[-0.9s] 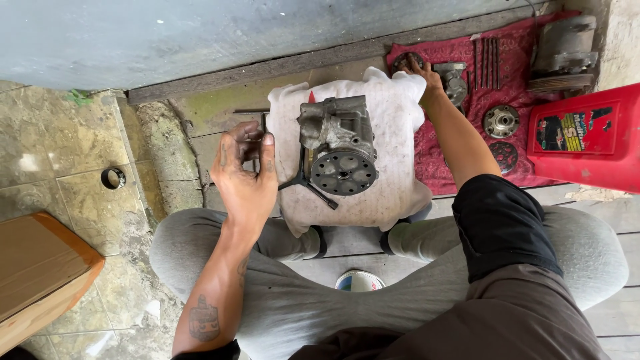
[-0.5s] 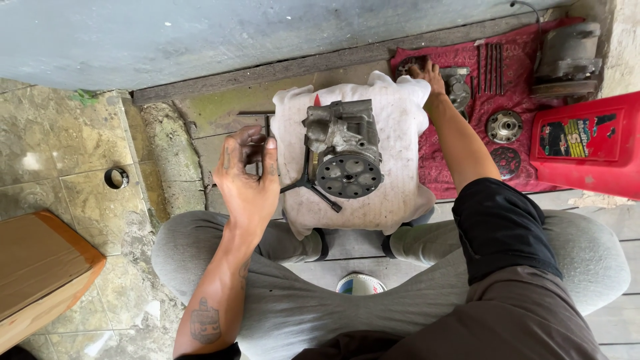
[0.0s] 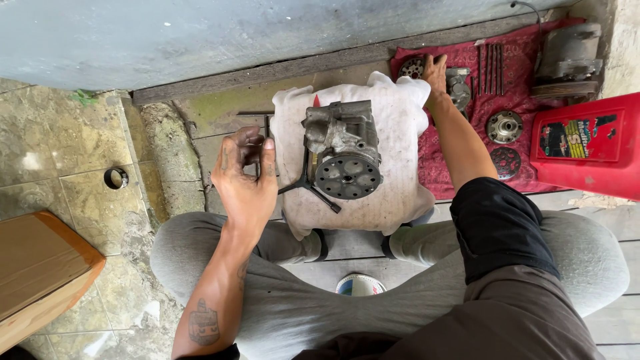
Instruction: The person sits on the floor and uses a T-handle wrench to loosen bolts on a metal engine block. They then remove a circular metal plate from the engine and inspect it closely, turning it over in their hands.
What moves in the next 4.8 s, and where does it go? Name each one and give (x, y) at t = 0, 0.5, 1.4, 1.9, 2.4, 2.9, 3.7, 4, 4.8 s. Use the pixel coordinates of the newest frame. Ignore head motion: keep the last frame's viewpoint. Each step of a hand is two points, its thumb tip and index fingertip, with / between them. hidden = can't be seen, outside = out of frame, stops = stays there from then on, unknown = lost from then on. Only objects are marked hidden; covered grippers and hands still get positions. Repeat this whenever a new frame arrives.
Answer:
round perforated metal plate: (413, 70) (418, 69) (425, 49) (401, 43) (354, 183) (351, 199) (364, 192) (359, 200) (354, 190)
left hand: (269, 144)/(256, 131) (274, 140)/(262, 129) (278, 140)/(269, 129) (292, 180)/(283, 155) (322, 204)/(323, 182) (315, 209)/(316, 191) (346, 211)/(342, 192) (346, 220)/(342, 172) (334, 211)/(335, 196)
right hand: (425, 75)/(429, 56) (422, 81)/(430, 54) (440, 47)/(444, 36) (448, 32)/(455, 27) (401, 168)/(387, 150) (400, 205)/(387, 192) (398, 202)/(403, 151) (391, 198)/(395, 196) (390, 192)/(386, 160)

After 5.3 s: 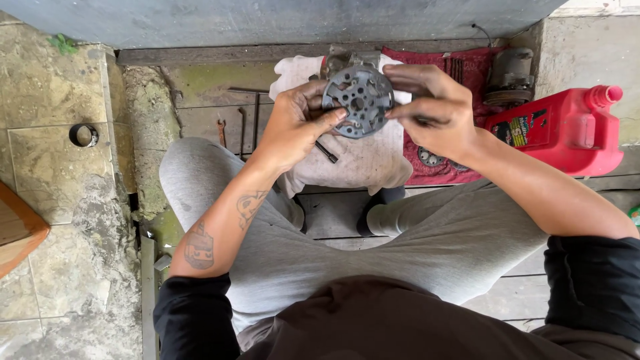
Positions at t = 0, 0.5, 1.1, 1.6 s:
round perforated metal plate: (358, 102) (354, 116) (356, 108) (359, 101)
left hand: (340, 117)/(342, 88) (335, 124)/(339, 111) (342, 118)/(345, 92) (334, 119)/(336, 93)
right hand: (394, 114)/(390, 116) (389, 107)/(377, 95) (388, 114)/(387, 102) (392, 102)/(388, 93)

